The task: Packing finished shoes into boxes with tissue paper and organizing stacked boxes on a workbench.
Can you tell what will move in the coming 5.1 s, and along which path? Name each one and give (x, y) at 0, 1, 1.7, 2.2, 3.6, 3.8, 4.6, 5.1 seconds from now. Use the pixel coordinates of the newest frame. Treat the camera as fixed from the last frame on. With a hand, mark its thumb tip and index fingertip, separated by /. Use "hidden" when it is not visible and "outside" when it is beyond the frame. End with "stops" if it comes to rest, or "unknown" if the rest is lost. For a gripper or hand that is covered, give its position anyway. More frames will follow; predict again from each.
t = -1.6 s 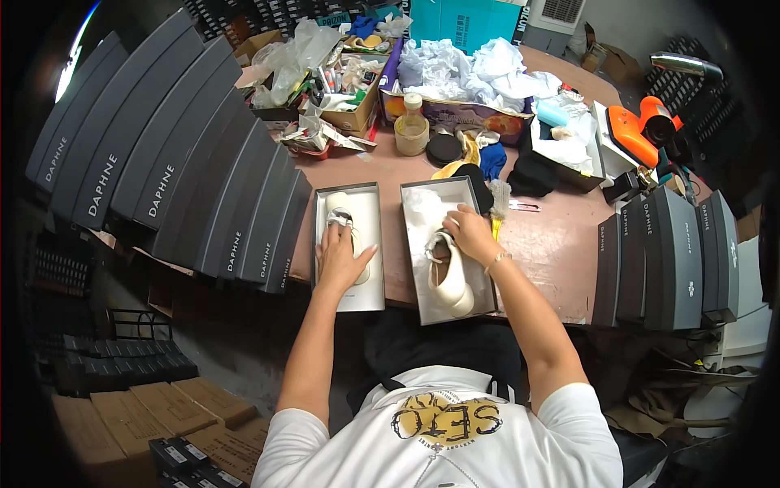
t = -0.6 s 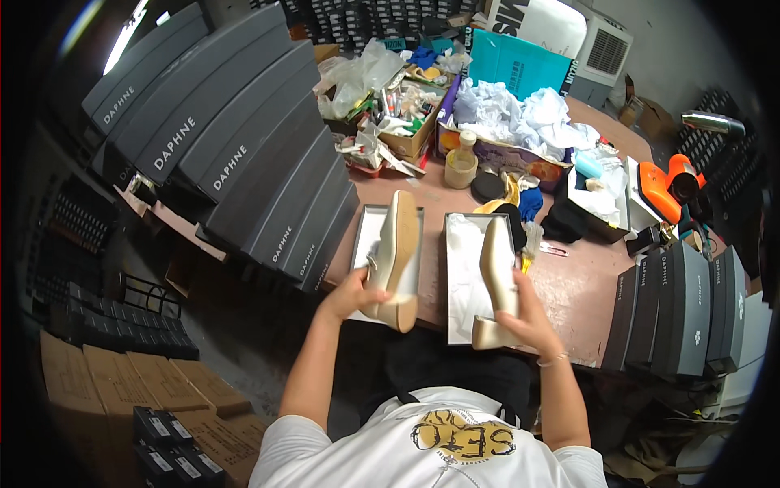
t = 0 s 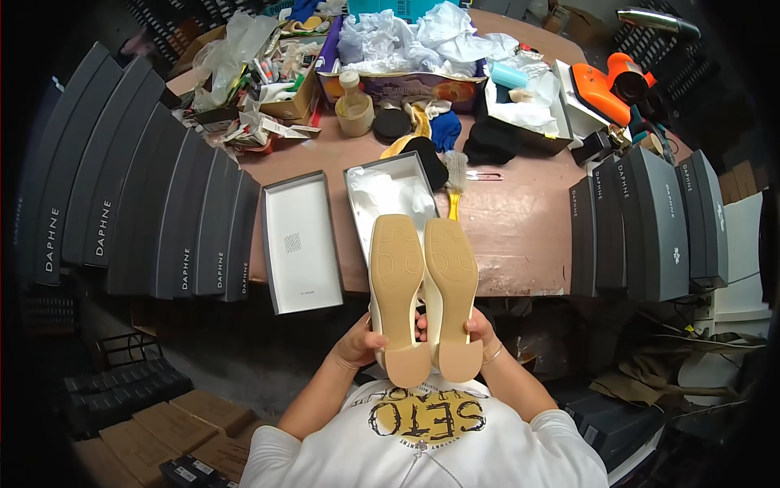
cream heeled shoe: (399, 296) (391, 295) (382, 292) (304, 247) (275, 240) stops
cream heeled shoe: (451, 296) (449, 295) (449, 288) (502, 236) (515, 220) stops
translucent white shoe bag: (378, 193) (378, 193) (378, 193) (378, 193) (367, 206) (387, 238) (399, 245) (356, 265)
left hand: (387, 341)/(419, 312) (379, 345)/(416, 311) (373, 348)/(409, 308) (311, 292)/(301, 268) (351, 261)/(297, 214) (337, 217)/(342, 211) (415, 315)/(373, 242) (322, 263)/(333, 249)
right hand: (467, 325)/(426, 299) (467, 327)/(425, 298) (466, 330)/(419, 293) (509, 273)/(511, 225) (392, 205)/(392, 216) (433, 216)/(425, 232) (437, 198)/(411, 203) (406, 241)/(416, 199)

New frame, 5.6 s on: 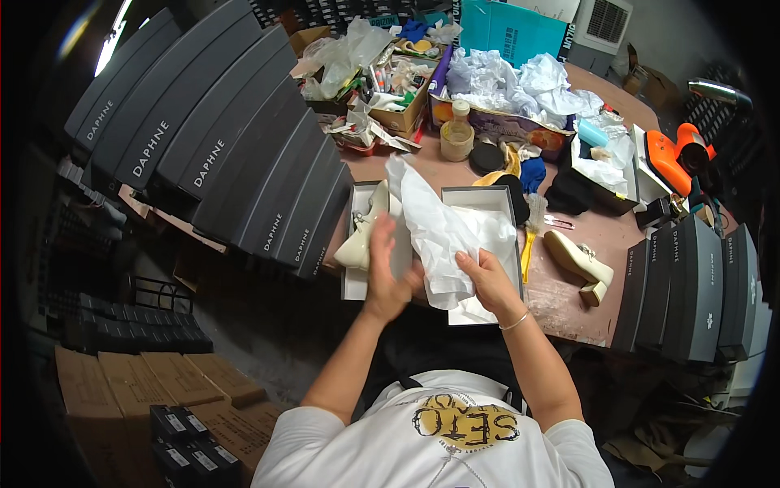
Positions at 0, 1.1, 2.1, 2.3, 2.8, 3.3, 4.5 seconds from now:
cream heeled shoe: (579, 264) (555, 275) (484, 308) (486, 302) (512, 246) (504, 272) (507, 252)
translucent white shoe bag: (436, 234) (440, 256) (435, 237) (439, 237) (507, 234) (502, 268) (495, 250)
left hand: (425, 269)/(385, 215) (412, 276)/(425, 263) (465, 259)/(476, 247) (468, 263)/(477, 251) (517, 327)/(530, 314) (509, 363)/(524, 355) (491, 352)/(494, 348)
right hand: (458, 253)/(447, 251) (561, 309)/(572, 281) (525, 307)/(472, 300) (524, 296)/(469, 295) (557, 275)/(534, 259) (530, 278)/(514, 261) (490, 290)/(496, 258)

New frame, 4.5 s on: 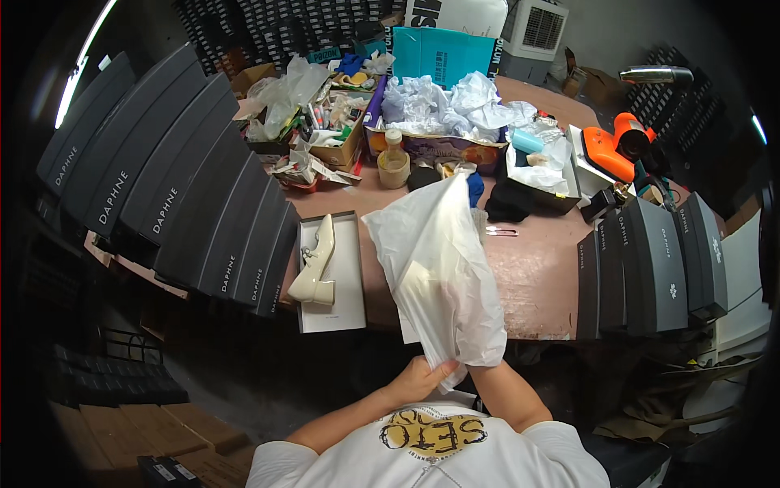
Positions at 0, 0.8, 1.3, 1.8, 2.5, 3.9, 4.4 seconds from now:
cream heeled shoe: (314, 264) (314, 264) (314, 264) (314, 264) (314, 264) (324, 258) (446, 305)
cream heeled shoe: (448, 268) (500, 285) (528, 290) stops
translucent white shoe bag: (439, 268) (499, 283) (522, 288) stops
translucent white shoe bag: (436, 271) (436, 271) (431, 261) (361, 304) (299, 309) (292, 360) (352, 276)
left hand: (451, 364)/(454, 361) (447, 343)/(454, 311) (408, 254)/(409, 247) (336, 279)/(339, 262) (330, 326)/(332, 316) (287, 344)/(288, 333) (338, 242)/(339, 233)
right hand: (437, 306)/(439, 275) (516, 292)/(499, 281) (451, 305)/(461, 269) (389, 302)/(390, 270) (345, 345)/(338, 314) (334, 294)/(327, 253) (493, 342)/(469, 275)

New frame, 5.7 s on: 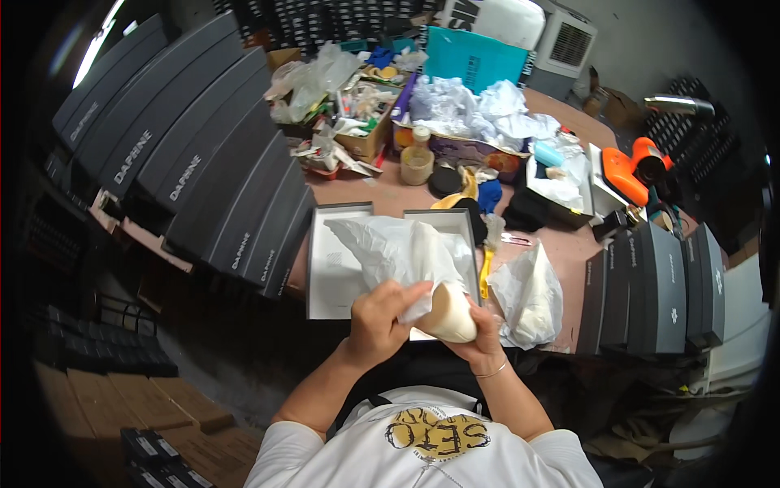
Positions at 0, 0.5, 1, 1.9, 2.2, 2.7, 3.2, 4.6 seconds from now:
cream heeled shoe: (439, 287) (485, 275) (590, 275) (571, 285) stops
cream heeled shoe: (534, 299) (534, 299) (534, 299) (534, 299) (534, 299) (534, 299) (534, 299) (417, 286)
translucent white shoe bag: (529, 296) (529, 296) (529, 296) (529, 296) (529, 296) (529, 296) (529, 296) (430, 285)
translucent white shoe bag: (396, 256) (492, 269) (580, 297) (570, 291) stops
white foam wrapping sheet: (437, 268) (437, 268) (437, 268) (467, 268) (490, 194) (431, 272) (407, 276) (415, 280)
left hand: (410, 306)/(426, 284) (474, 364)/(495, 357) (466, 300)/(451, 257) (442, 247)/(424, 225) (426, 143)/(434, 145) (319, 282)/(328, 287) (289, 273)/(302, 275) (317, 270)/(335, 274)
right hand: (473, 309)/(443, 284) (459, 312)/(472, 284) (565, 305)/(567, 296) (499, 295)/(496, 271) (591, 239)/(583, 233) (542, 208)/(537, 198) (400, 287)/(399, 263) (416, 303)/(426, 285)

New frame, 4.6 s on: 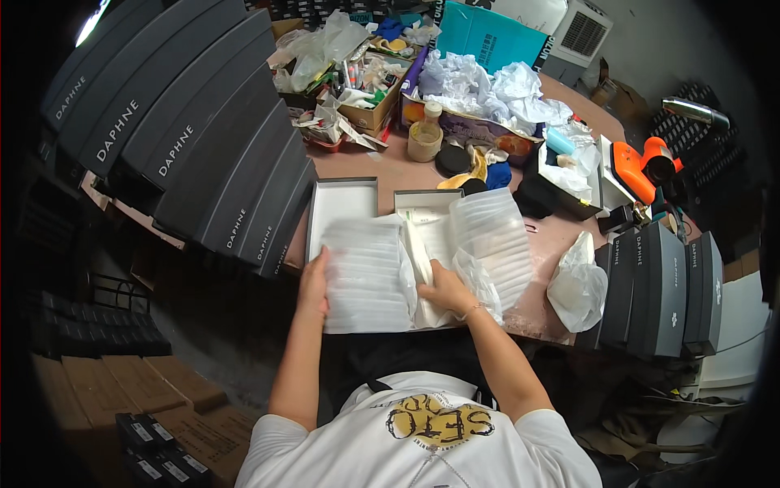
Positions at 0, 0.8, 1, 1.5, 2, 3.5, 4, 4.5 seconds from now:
cream heeled shoe: (579, 278) (579, 278) (579, 278) (579, 278) (579, 278) (409, 234) (425, 250) hidden
cream heeled shoe: (423, 268) (420, 268) (416, 267) (409, 259) (402, 252) hidden hidden hidden
translucent white shoe bag: (436, 268) (432, 263) (420, 259) (411, 256) (402, 252) hidden hidden hidden
translucent white shoe bag: (578, 283) (578, 283) (578, 283) (578, 283) (578, 283) (416, 235) (425, 249) hidden
white foam wrapping sheet: (420, 262) (429, 259) (428, 259) (446, 251) (419, 259) (432, 299) (443, 274) (419, 254)
left hand: (319, 248)/(338, 252) (344, 246)/(365, 251) (342, 243)/(363, 247) (414, 252)/(432, 256) (434, 283)/(424, 256) (376, 230)/(352, 198) (444, 261)/(419, 264) (370, 248)/(361, 233)
right hand: (421, 286)/(431, 268) (454, 282)/(455, 277) (419, 276)/(425, 260) (404, 287)/(402, 273) (528, 307)/(549, 275) (441, 294)/(457, 249) (481, 328)/(473, 328) (417, 293)/(423, 264)

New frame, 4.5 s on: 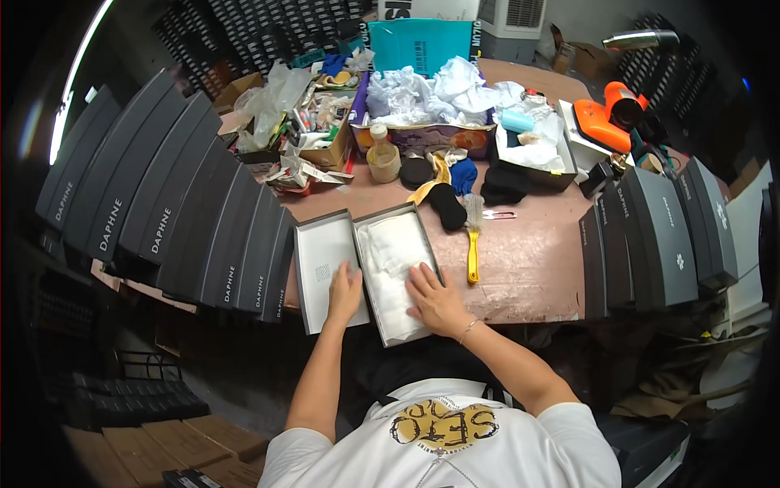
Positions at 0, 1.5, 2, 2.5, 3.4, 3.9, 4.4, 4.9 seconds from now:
grey shoebox base with white interior: (401, 273) (415, 313) (419, 300) (401, 291) (394, 275) (399, 283) (422, 283) (667, 246)
grey shoebox lid with white logo: (329, 271) (402, 263) (400, 250) (396, 271) (550, 246) (398, 266) (420, 262) (698, 219)
left hand: (359, 274)/(349, 262) (359, 289)/(388, 286) (352, 270)/(384, 269) (361, 286)/(367, 284) (418, 281)/(406, 259) (356, 276)/(359, 271) (383, 287)/(392, 281) (511, 342)/(523, 308)
right hand: (409, 306)/(409, 277) (448, 251)/(428, 256) (459, 231)/(430, 246) (429, 282)/(433, 283) (543, 282)/(548, 259) (430, 288)/(434, 271) (445, 305)/(461, 271) (691, 249)/(695, 226)

